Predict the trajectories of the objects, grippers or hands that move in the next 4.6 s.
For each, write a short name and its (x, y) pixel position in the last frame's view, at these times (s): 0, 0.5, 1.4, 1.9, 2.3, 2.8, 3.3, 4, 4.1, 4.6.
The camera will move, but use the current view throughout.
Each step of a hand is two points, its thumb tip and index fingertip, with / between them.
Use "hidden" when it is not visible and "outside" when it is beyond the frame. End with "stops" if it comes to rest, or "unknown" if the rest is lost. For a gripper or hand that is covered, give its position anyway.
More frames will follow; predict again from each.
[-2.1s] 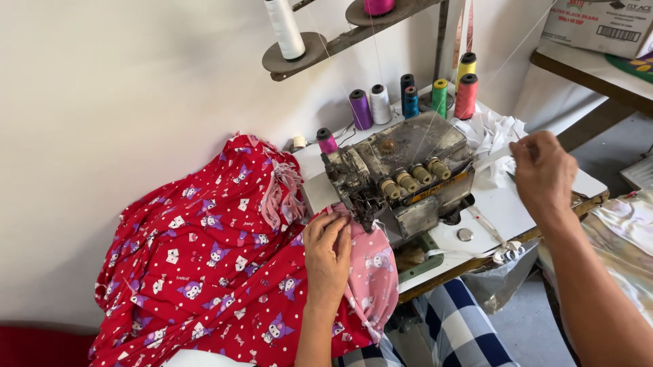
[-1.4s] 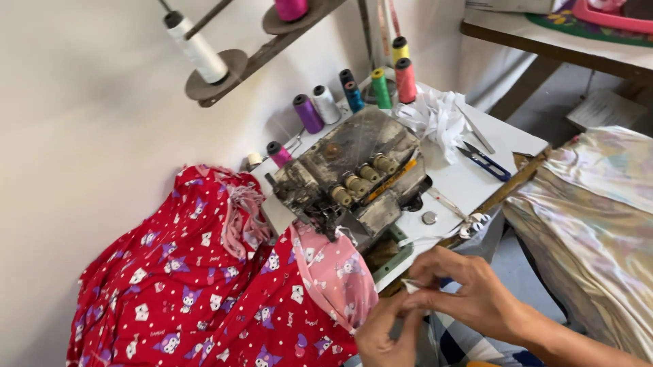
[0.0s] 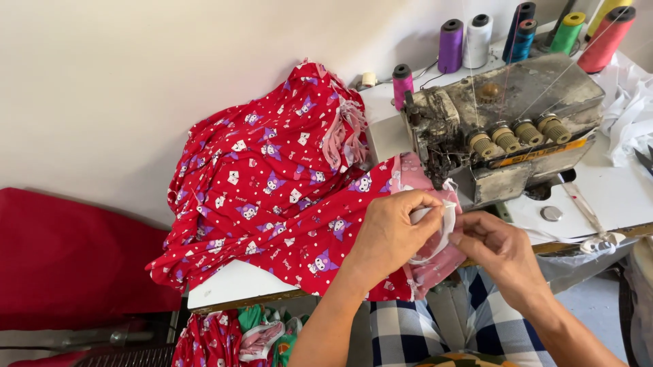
red cartoon-print pants: (337, 226) (333, 237) (331, 246) (329, 240) (327, 236) (329, 234) (328, 230) (333, 235) (332, 235) (330, 228)
white elastic loop: (441, 232) (440, 232) (438, 225) (425, 202) (418, 204) (420, 208) (416, 204) (419, 243) (421, 247) (436, 246)
left hand: (436, 214)/(439, 217) (423, 200)/(428, 203) (422, 186)/(423, 182) (406, 163)/(399, 148) (407, 156)/(394, 138) (401, 159)/(391, 139) (399, 155)/(387, 142) (416, 298)/(413, 285) (421, 301)/(417, 293) (394, 289)/(401, 285)
right hand: (450, 239)/(447, 226) (453, 235)/(445, 245) (461, 240)/(470, 257) (456, 225)/(471, 237) (439, 222)/(464, 236) (442, 223)/(463, 240) (432, 215)/(452, 231) (435, 295)/(428, 281) (429, 313)/(424, 304) (449, 311)/(445, 297)

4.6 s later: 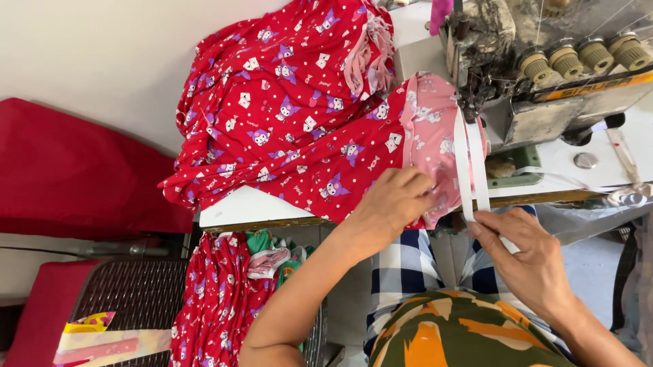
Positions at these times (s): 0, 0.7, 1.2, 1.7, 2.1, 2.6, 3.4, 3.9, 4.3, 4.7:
red cartoon-print pants: (347, 158) (364, 153) (377, 140) (376, 148) (355, 145) (356, 155) (353, 135) (346, 135) (347, 188) (344, 184)
white elastic loop: (470, 168) (463, 159) (433, 135) (423, 130) (455, 153) (473, 166) (470, 140) (444, 118) (463, 183) (460, 168)
left hand: (419, 208)/(426, 206) (449, 205)/(442, 216) (408, 170)/(399, 174) (390, 159)/(381, 165) (438, 200)/(431, 218) (442, 193)/(443, 194) (436, 155)/(443, 154) (418, 142)/(424, 144) (477, 276)/(452, 271) (478, 271)/(454, 264)
right hand: (474, 233)/(471, 220) (446, 238)/(434, 222) (456, 209)/(470, 190) (489, 197)/(482, 180) (475, 160)/(471, 154) (498, 231)/(492, 221) (484, 188)/(484, 183) (478, 146)/(470, 142) (476, 163)/(464, 153) (477, 234)/(458, 220)

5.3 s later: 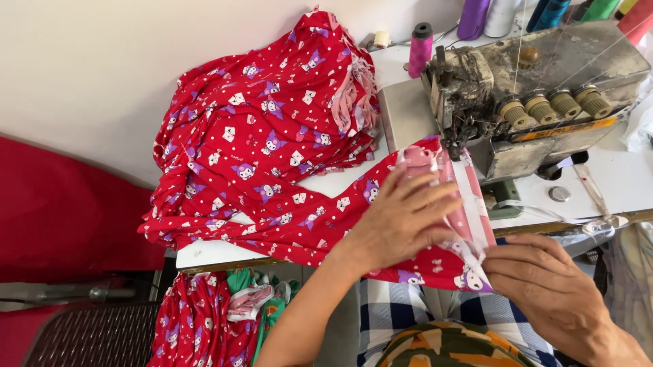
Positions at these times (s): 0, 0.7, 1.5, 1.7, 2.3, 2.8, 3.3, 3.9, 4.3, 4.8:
red cartoon-print pants: (342, 219) (331, 190) (327, 206) (329, 210) (337, 214) (349, 213) (353, 212) (343, 206) (343, 201) (345, 195)
white elastic loop: (465, 209) (453, 182) (424, 156) (424, 156) (439, 171) (441, 171) (462, 211) (456, 198) (453, 185) (449, 170)
left hand: (455, 245)/(464, 208) (423, 173)/(431, 154) (395, 190)/(403, 165) (391, 192)/(401, 183) (464, 285)/(466, 284) (485, 211)/(471, 201) (497, 274)/(485, 280) (482, 244)/(474, 249) (479, 220)/(477, 222) (471, 193)/(469, 207)
right hand: (498, 294)/(483, 281) (483, 243)/(470, 232) (466, 190)/(453, 183) (468, 192)/(455, 182) (482, 223)/(492, 203) (470, 260)/(468, 248) (479, 253)/(470, 250) (483, 237)/(484, 227) (484, 216)/(493, 209) (483, 199)/(490, 197)

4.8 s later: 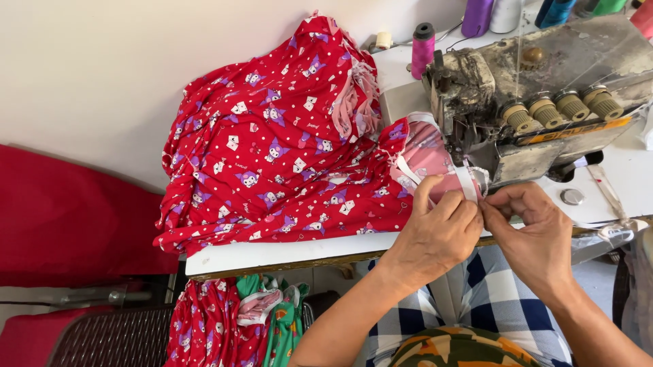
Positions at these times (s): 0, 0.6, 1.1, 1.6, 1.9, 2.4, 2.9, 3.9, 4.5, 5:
red cartoon-print pants: (342, 204) (334, 206) (292, 212) (334, 236) (333, 248) (295, 233) (317, 234) (329, 229) (340, 221) (331, 239)
white elastic loop: (449, 175) (452, 169) (408, 191) (390, 181) (392, 192) (412, 206) (458, 225) (477, 227) (459, 194) (448, 255)
left hand: (467, 202)/(467, 216) (446, 192)/(454, 182) (363, 220)/(373, 234) (352, 209)/(347, 221) (359, 238)/(359, 238) (403, 302)/(394, 296) (440, 252)/(454, 238) (443, 216)/(451, 206) (413, 167)/(414, 165) outside
right hand: (485, 206)/(491, 203) (482, 202)/(487, 201) (465, 223)/(454, 207) (417, 260)/(425, 237) (425, 244)/(428, 240) (435, 208)/(426, 206) (478, 289)/(467, 281) (521, 303)/(502, 283) (483, 221)/(469, 218) (470, 211)/(455, 205)

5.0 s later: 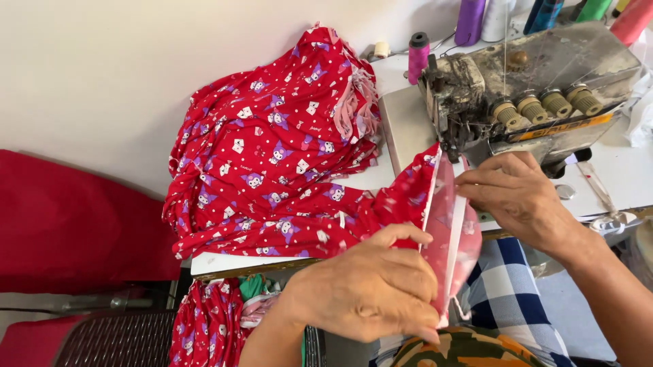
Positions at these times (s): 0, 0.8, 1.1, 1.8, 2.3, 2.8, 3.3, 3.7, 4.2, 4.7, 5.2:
red cartoon-print pants: (342, 219) (347, 218) (351, 212) (344, 215) (337, 216) (328, 202) (339, 221) (342, 214) (340, 207) (340, 200) (344, 215)
white elastic loop: (451, 234) (459, 230) (459, 224) (468, 209) (467, 200) (449, 175) (458, 218) (466, 203) (465, 194) (455, 176) (464, 202)
left hand: (434, 332)/(436, 328) (456, 349)/(451, 333) (454, 336)/(449, 321) (458, 313)/(465, 306) (440, 233)/(442, 226) (421, 193)/(427, 190) (479, 314)/(462, 306) (469, 265)/(470, 254) (433, 197)/(438, 181) (449, 236)/(445, 216) (480, 279)/(467, 279)
right hand: (471, 194)/(457, 190) (473, 228)/(457, 210) (477, 220)/(476, 211) (483, 239)/(470, 230) (492, 247)/(479, 237) (471, 192)/(462, 187) (471, 209)/(456, 194) (486, 261)/(474, 253) (490, 252)/(478, 241) (468, 210)/(457, 206) (476, 261)/(475, 253)

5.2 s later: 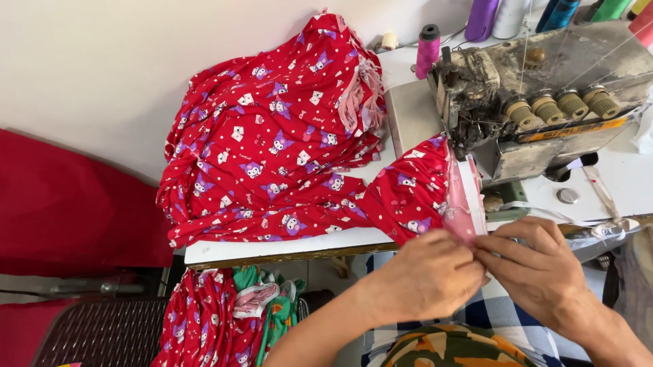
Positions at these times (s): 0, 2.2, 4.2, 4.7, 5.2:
red cartoon-print pants: (347, 207) (308, 216) hidden outside outside
white elastic loop: (471, 199) (425, 199) hidden outside outside
left hand: (484, 277)/(470, 276) (405, 173)/(400, 167) unknown

